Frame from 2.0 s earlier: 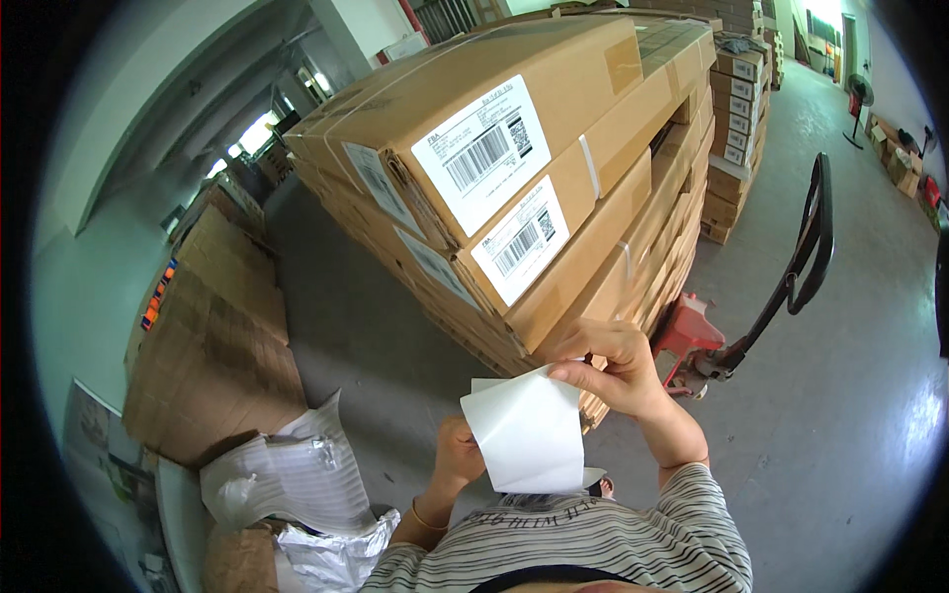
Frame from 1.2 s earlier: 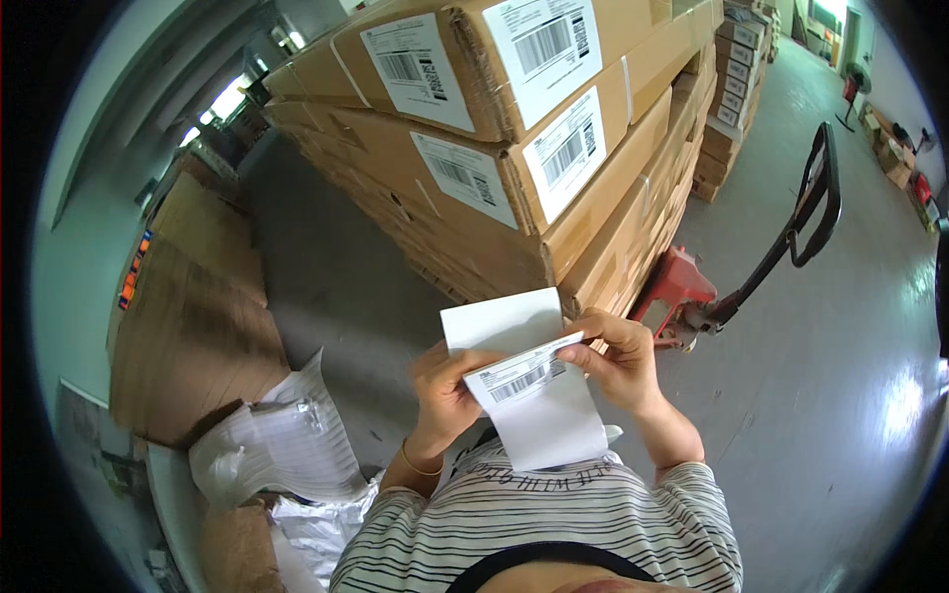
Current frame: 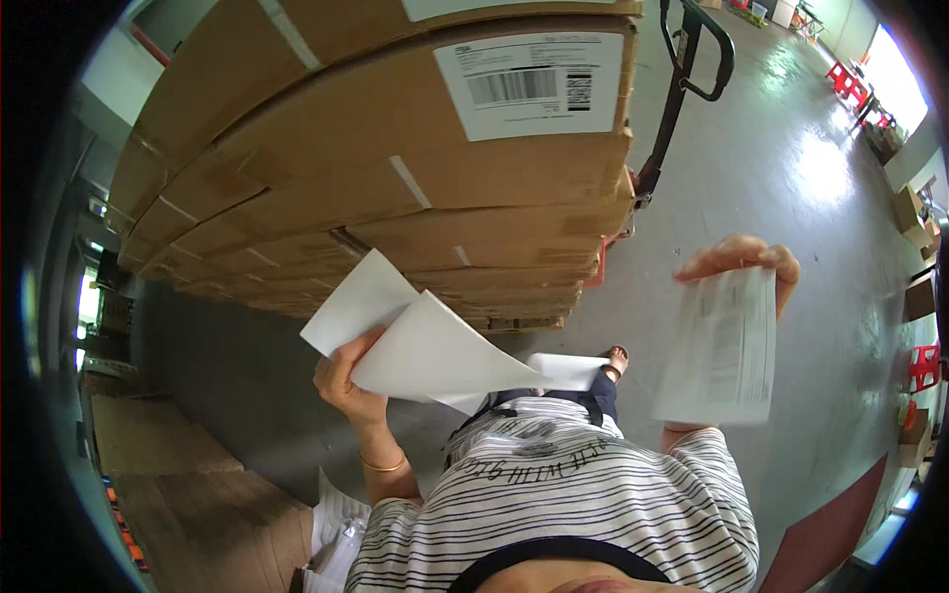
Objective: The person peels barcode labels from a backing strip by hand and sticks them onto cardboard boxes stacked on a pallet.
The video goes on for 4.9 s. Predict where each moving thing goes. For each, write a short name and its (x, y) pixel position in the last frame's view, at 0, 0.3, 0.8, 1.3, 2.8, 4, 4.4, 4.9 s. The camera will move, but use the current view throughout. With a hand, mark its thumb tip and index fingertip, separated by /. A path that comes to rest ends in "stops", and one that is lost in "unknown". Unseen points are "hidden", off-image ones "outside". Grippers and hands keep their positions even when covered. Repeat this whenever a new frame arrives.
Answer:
white label backing strip: (423, 348) (390, 351) (411, 363) (515, 331) (534, 303) (486, 391) (502, 380) (629, 383)
white barcode label: (719, 347) (660, 292) (593, 246) (546, 190) (539, 169) (552, 178) stops
left hand: (386, 340)/(376, 330) (386, 357)/(378, 348) (307, 363)/(313, 335) (506, 303)/(500, 288) (517, 255)/(517, 254) (454, 379)/(417, 347) (473, 350)/(467, 335) (573, 307)/(566, 297)
right hand: (740, 292)/(757, 266) (696, 268)/(728, 227) (631, 235)/(682, 197) (592, 193)/(639, 176) (642, 230)/(620, 190) (532, 214)/(506, 215) (521, 361)/(532, 328) (664, 301)/(637, 258)

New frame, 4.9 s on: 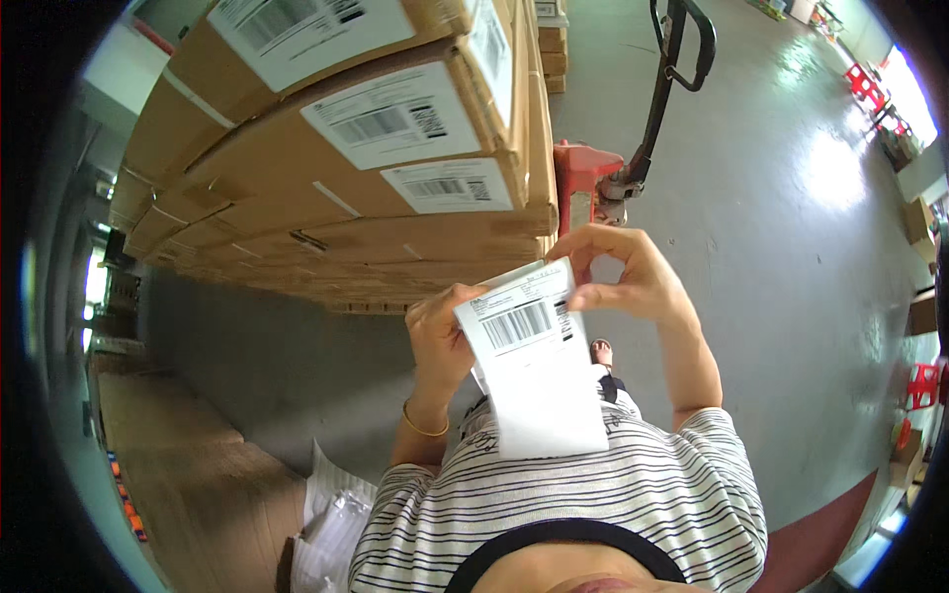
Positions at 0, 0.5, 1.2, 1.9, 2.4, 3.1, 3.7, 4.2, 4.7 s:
white label backing strip: (541, 382) (600, 329) (576, 295) (571, 294) (539, 307) (655, 248) (643, 239) (634, 236) (639, 264)
white barcode label: (522, 317) (585, 280) (605, 274) (610, 268) (688, 179) (546, 114) (539, 115) (534, 114) (543, 102)
left hand: (497, 303)/(490, 294) (533, 291)/(532, 277) (518, 319)/(507, 308) (537, 310)/(525, 294) (503, 323)/(493, 309) (617, 236)/(624, 223) (593, 224)/(602, 215) (588, 226)/(596, 213) (603, 256)/(611, 240)
right hand: (569, 307)/(562, 259) (584, 262)/(554, 218) (594, 238)/(564, 203) (594, 245)/(586, 219) (666, 169)/(652, 168) (515, 131)/(514, 84) (510, 136)/(511, 85) (501, 147)/(507, 84) (589, 102)/(526, 107)

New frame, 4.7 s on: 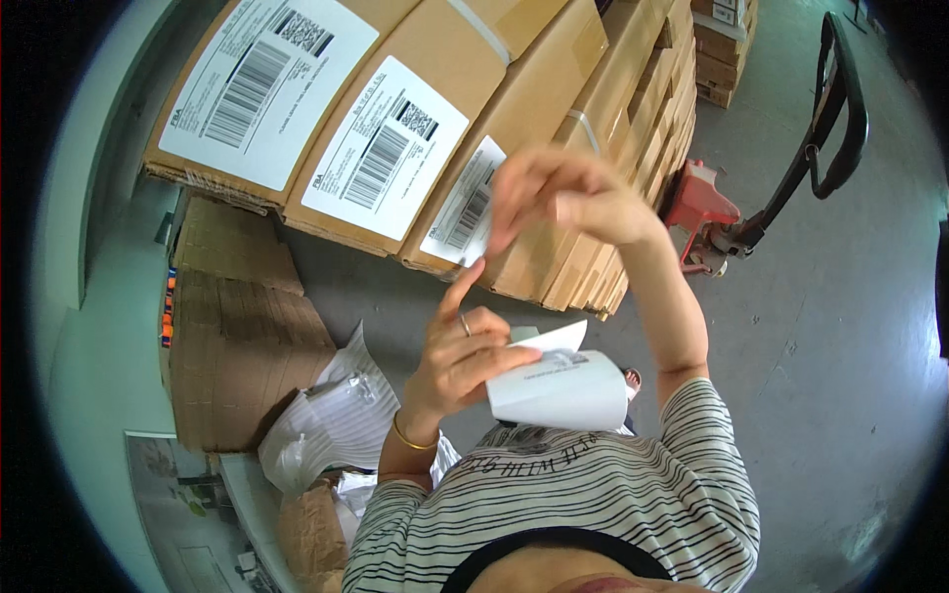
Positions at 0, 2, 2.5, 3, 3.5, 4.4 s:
white label backing strip: (556, 385) (505, 412) (499, 414) (500, 418) (502, 423) (504, 455)
left hand: (529, 357)/(542, 349) (487, 402)/(486, 383) (482, 404)/(478, 387) (481, 405)/(479, 388) (482, 410)/(480, 399) (485, 438)/(486, 425)
right hand: (551, 207)/(499, 181) (454, 296)/(453, 199) (520, 227)/(457, 235) (492, 208)/(492, 243) (467, 289)/(472, 277) (455, 369)/(440, 302)

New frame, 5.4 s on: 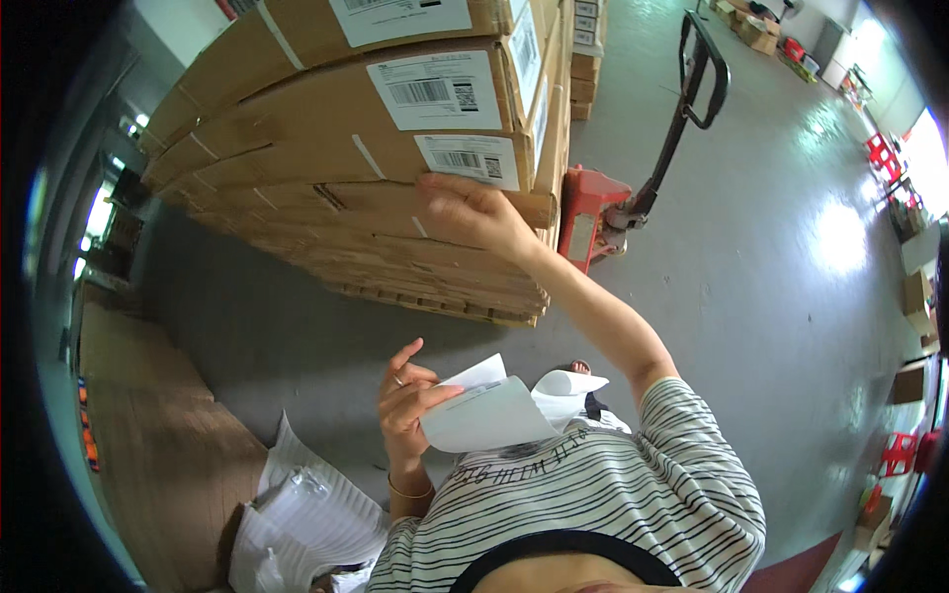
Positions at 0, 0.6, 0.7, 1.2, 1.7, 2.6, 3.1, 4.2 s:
white label backing strip: (486, 412) (473, 425) (481, 432) (576, 482) (617, 485) (613, 480) (612, 480) (622, 486)
white barcode label: hidden hidden hidden (551, 465) (597, 471) (607, 463) (597, 474) (613, 484)
left hand: (460, 397)/(459, 385) (448, 398)/(445, 387) (458, 409)/(455, 398) (521, 448)/(517, 441) (581, 462)/(576, 456) (587, 467)/(587, 457) (580, 470)/(580, 458) (590, 473)/(589, 467)
right hand: (430, 225)/(423, 199) (475, 405)/(475, 388) (487, 409)/(486, 395) (605, 446)/(582, 417) (623, 447)/(612, 422) (626, 435)/(616, 421) (623, 445)/(605, 428) (636, 450)/(630, 438)

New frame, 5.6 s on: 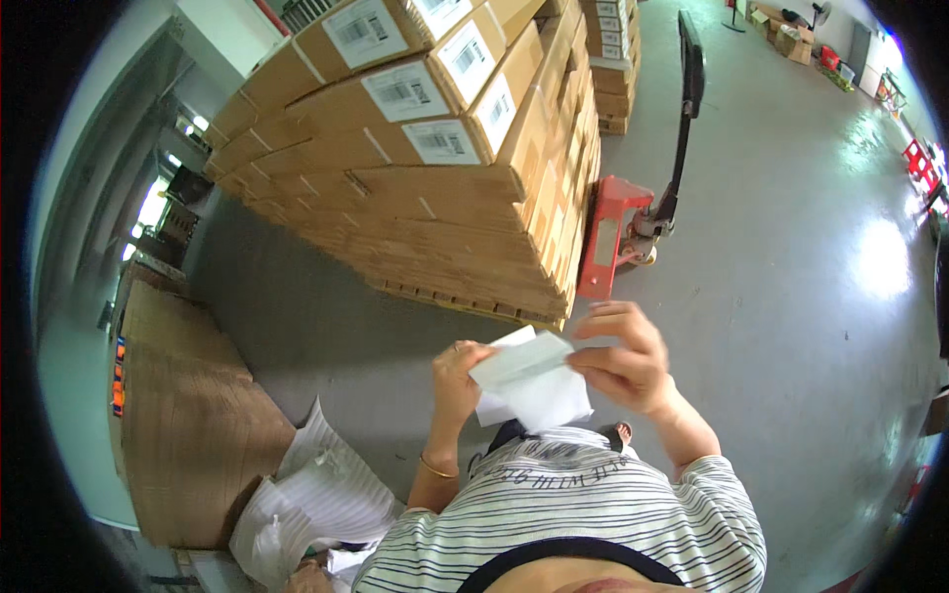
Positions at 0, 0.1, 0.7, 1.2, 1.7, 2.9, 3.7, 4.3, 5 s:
white label backing strip: (534, 390) (501, 361) (438, 318) (469, 280) (473, 268) (419, 293) (571, 306) (542, 262) (603, 247)
white barcode label: (522, 362) (574, 380) (483, 211) (479, 191) (483, 186) stops
white barcode label: hidden hidden hidden hidden hidden hidden (551, 260) (623, 176) (537, 160)
left hand: (490, 359)/(491, 349) (451, 347)/(450, 335) (431, 285)/(438, 286) (456, 255)/(465, 255) (463, 240)/(464, 241) (420, 281)/(426, 276) (517, 253)/(520, 247) (510, 269)/(507, 264) (559, 227)/(561, 229)
right hand: (584, 367)/(586, 356) (628, 339)/(644, 317) (519, 224)/(559, 191) (515, 204)/(544, 192) (513, 200)/(543, 189) (424, 275)/(436, 262) (571, 254)/(573, 231) (617, 154)/(615, 140) (529, 165)/(531, 139)

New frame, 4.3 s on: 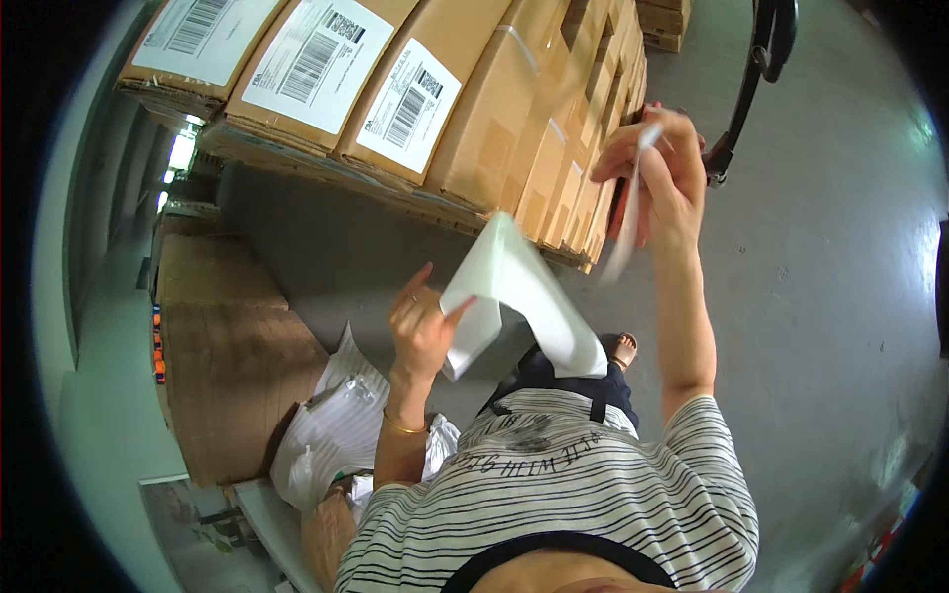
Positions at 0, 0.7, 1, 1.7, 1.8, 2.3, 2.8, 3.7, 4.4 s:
white label backing strip: (512, 289) (591, 287) (586, 282) (582, 324) (578, 337) (521, 362) (637, 438) (926, 304) hidden
white barcode label: (630, 205) (504, 153) (500, 152) (487, 151) stops
left hand: (469, 299)/(464, 295) (535, 249)/(536, 254) (526, 248)/(532, 250) (530, 306)/(547, 304) (525, 327)/(544, 324) (480, 347)/(483, 351) (624, 413)/(623, 410) (896, 209)/(917, 189) unknown
right hand: (632, 155)/(632, 126) (503, 147)/(509, 105) (496, 148)/(502, 105) (500, 216)/(489, 137) (493, 193)/(489, 116) (504, 206)/(507, 135) (689, 419)/(694, 408) unknown

